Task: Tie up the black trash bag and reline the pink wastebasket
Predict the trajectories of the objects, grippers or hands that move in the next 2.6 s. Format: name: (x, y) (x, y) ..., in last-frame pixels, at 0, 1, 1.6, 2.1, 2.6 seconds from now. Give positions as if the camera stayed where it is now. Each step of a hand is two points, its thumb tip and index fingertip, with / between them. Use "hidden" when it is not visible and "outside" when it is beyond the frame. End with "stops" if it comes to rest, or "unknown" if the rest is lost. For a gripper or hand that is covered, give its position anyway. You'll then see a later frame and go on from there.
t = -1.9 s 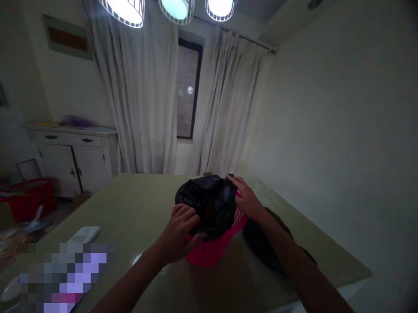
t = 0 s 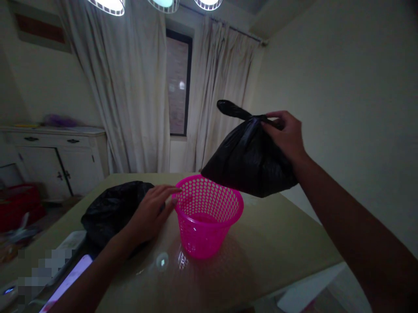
filled black trash bag: (251, 159) (208, 209) (210, 207) (209, 202) (207, 203)
left hand: (177, 199)/(181, 194) (200, 194)/(202, 193) (202, 190)/(196, 191) (190, 187)/(193, 183) (181, 181)/(182, 180)
right hand: (260, 123)/(264, 117) (206, 203)/(200, 197) (207, 187)/(203, 187) (215, 186)/(212, 179) (212, 197)/(210, 188)

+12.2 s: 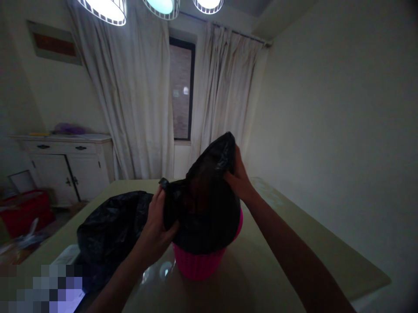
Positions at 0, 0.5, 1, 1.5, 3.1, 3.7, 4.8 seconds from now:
filled black trash bag: (205, 207) (197, 210) (205, 223) (211, 215) (205, 221) (203, 225) (202, 222)
left hand: (177, 213)/(168, 184) (164, 181)/(146, 174) (193, 200)/(195, 183) (208, 194)/(209, 191) (202, 182)/(202, 188) (210, 199)/(204, 191) (193, 182)/(189, 182)
right hand: (216, 168)/(221, 141) (233, 178)/(236, 154) (191, 204)/(184, 201) (233, 171)/(226, 155) (197, 167)/(189, 163) (188, 181)/(196, 177) (194, 193)/(197, 185)

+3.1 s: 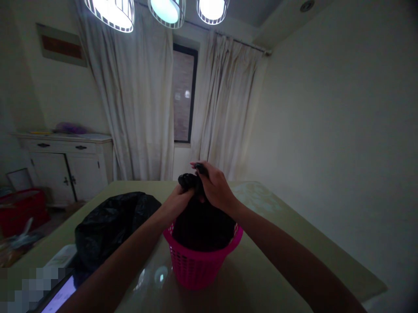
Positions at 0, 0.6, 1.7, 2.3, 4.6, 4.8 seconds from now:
empty black trash bag: (111, 228) (111, 228) (111, 228) (111, 228) (157, 193) (150, 179)
filled black trash bag: (203, 222) (201, 226) (200, 223) (202, 223) (270, 240) (270, 240)
left hand: (201, 185)/(201, 190) (209, 201)/(203, 194) (193, 184)/(189, 184) (166, 184)/(161, 195) (163, 145)/(169, 149) (111, 114)/(131, 122)
right hand: (197, 170)/(189, 165) (188, 183)/(195, 179) (193, 195)/(197, 187) (223, 211)/(221, 215) (197, 203)/(197, 175) (208, 186)/(213, 193)

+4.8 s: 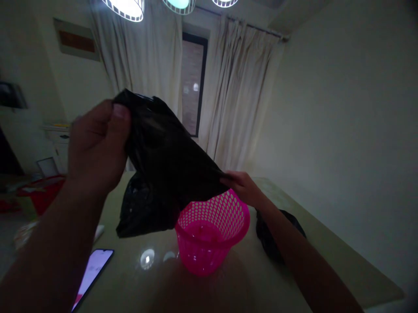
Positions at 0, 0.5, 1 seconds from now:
empty black trash bag: (163, 170) (201, 202) (208, 216)
left hand: (127, 105)/(145, 114) (166, 185)/(165, 185) (174, 190)/(171, 183)
right hand: (218, 179)/(222, 187) (248, 212)/(241, 198) (263, 189)/(248, 189)

